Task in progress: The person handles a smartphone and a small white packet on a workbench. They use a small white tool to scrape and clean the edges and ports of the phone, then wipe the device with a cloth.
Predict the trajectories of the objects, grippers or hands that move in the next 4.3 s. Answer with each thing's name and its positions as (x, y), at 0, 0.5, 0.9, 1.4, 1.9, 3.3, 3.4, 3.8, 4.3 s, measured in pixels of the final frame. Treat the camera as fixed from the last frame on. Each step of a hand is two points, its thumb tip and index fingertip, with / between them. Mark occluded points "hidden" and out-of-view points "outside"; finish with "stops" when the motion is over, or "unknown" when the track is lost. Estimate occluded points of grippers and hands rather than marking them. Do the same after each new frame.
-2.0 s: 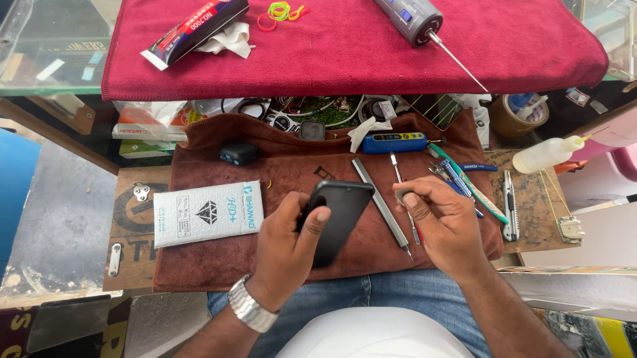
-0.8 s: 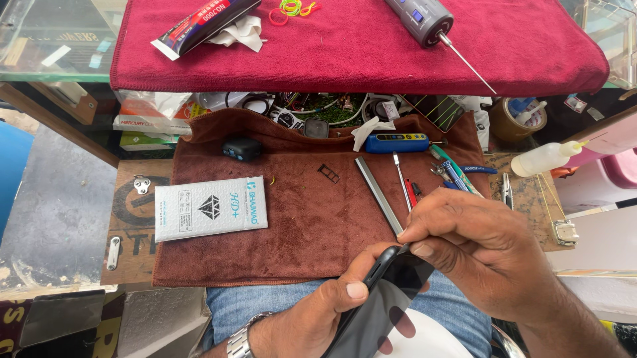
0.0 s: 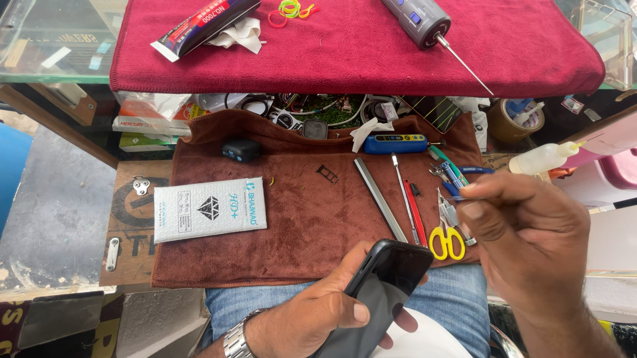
black smartphone: (377, 298) (381, 301) (384, 300) (386, 300) (381, 304) (355, 279) (356, 283) (363, 310) (337, 197)
small flat metal pry tool: (461, 198) (416, 243) (406, 247) (404, 258) (395, 264) (408, 212) (413, 210) (395, 217) (404, 218)
left hand: (360, 312)/(400, 256) (364, 312)/(402, 260) (366, 311)/(403, 260) (379, 345)/(406, 272) (378, 347)/(397, 260) (335, 246)/(364, 209) (337, 248)/(372, 219) (345, 261)/(393, 270) (309, 186)/(329, 189)
right hand: (470, 216)/(464, 200) (428, 247)/(418, 233) (417, 254)/(411, 236) (407, 261)/(408, 249) (414, 260)/(406, 242) (420, 227)/(409, 210) (424, 222)/(416, 205) (413, 259)/(403, 248) (381, 256)/(388, 229)

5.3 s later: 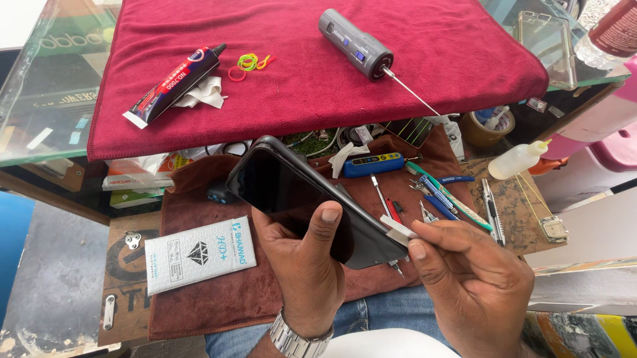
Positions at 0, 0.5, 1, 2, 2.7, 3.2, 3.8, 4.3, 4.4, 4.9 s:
black smartphone: (314, 204) (313, 212) (311, 213) (323, 211) (395, 256) (381, 250) (328, 242) (348, 246) (354, 247) (376, 233)
small flat metal pry tool: (400, 232) (402, 230) (399, 240) (394, 259) (429, 215) (410, 204) (379, 268) (382, 252) (386, 249) (476, 190)
left hand: (330, 206)/(289, 177) (342, 215)/(310, 195) (352, 226)/(318, 205) (324, 201)/(268, 167) (424, 280)/(390, 201) (397, 253)/(374, 193) (294, 198)/(302, 182) (308, 199)/(327, 178) (293, 195)/(329, 175) (349, 200)/(408, 200)
right hand: (420, 245)/(421, 226) (407, 240)/(420, 231) (398, 245)/(410, 241) (397, 267)/(391, 257) (426, 246)/(407, 202) (410, 241)/(382, 195) (351, 317)/(356, 258) (357, 318)/(372, 231) (363, 318)/(381, 227) (440, 236)/(447, 179)

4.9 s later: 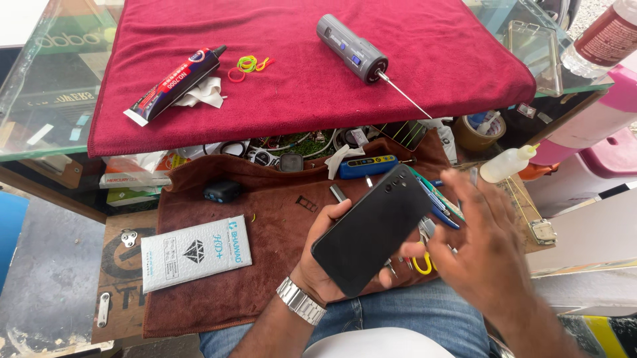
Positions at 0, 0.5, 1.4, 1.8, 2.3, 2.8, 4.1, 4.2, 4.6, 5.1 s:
black smartphone: (371, 230) (378, 218) (377, 227) (375, 226) (375, 226) (381, 230) (313, 340) (312, 348) outside outside
small flat metal pry tool: (468, 189) (406, 238) (404, 230) (402, 232) (400, 239) (403, 238) (396, 288) (385, 301) (388, 327) (392, 335)
left hand: (346, 197)/(402, 198) (385, 228)/(352, 170) (384, 241)/(358, 175) (381, 236)/(366, 176) (375, 235)/(389, 211) (385, 246)/(394, 220) (301, 338)/(307, 314) (299, 348)/(308, 325) outside/(318, 339) outside/(321, 345)
right hand: (434, 233)/(440, 178) (401, 293)/(385, 223) (402, 301)/(390, 220) (395, 288)/(390, 218) (399, 296)/(390, 225) (400, 288)/(392, 233) (407, 295)/(394, 285) (399, 307)/(387, 298) (401, 333)/(390, 330) (408, 344)/(401, 337)

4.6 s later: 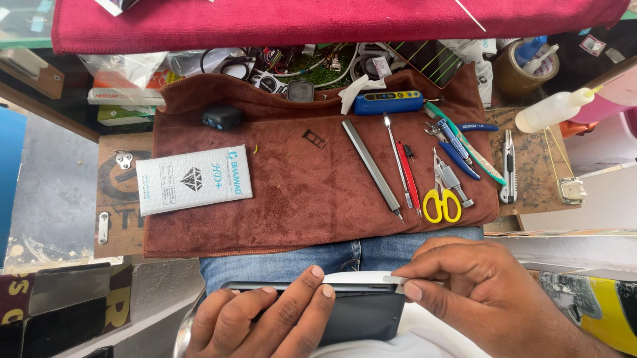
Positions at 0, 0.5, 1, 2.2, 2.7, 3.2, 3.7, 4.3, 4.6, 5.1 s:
black smartphone: (318, 311) (324, 325) (322, 326) (325, 326) (317, 275) (333, 250) (348, 256) (343, 254) (356, 275) (372, 300)
small flat metal pry tool: (396, 282) (401, 292) (420, 299) (397, 285) (462, 235) (376, 251) (377, 258) (379, 261) (423, 262) (396, 218)
left hand: (315, 310)/(317, 287) (320, 313)/(321, 294) (323, 322)/(324, 298) (326, 315)/(330, 290) (320, 330)/(295, 235) (335, 289)/(336, 216) (350, 308)/(348, 220) (365, 318)/(336, 217) (342, 308)/(323, 237) (358, 339)/(361, 262)
right hand: (411, 292)/(398, 286) (419, 305)/(411, 296) (436, 308)/(431, 298) (406, 299)/(396, 285) (477, 242)/(459, 228) (386, 296)/(372, 238) (381, 303)/(369, 250) (392, 293)/(382, 252) (466, 289)/(412, 249) (400, 338)/(403, 248)

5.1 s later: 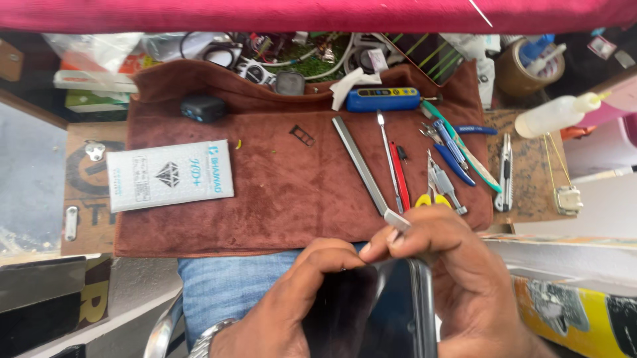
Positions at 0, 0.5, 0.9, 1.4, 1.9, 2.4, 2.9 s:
black smartphone: (370, 313) (382, 316) (361, 282) (358, 285) (379, 313) (378, 323) (390, 333)
small flat metal pry tool: (400, 224) (428, 237) (437, 243) (445, 185) (510, 243) (453, 282) (448, 301)
left hand: (353, 355)/(359, 269) outside/(374, 269) (374, 346)/(335, 237) (298, 276)/(326, 238) (292, 297)/(390, 272) (287, 312)/(398, 266) (310, 336)/(401, 297)
right hand: outside/(405, 256) (410, 341)/(436, 264) (408, 327)/(428, 243) (431, 245)/(432, 184) (511, 259)/(522, 224) (484, 283)/(482, 258) (474, 306)/(472, 279)

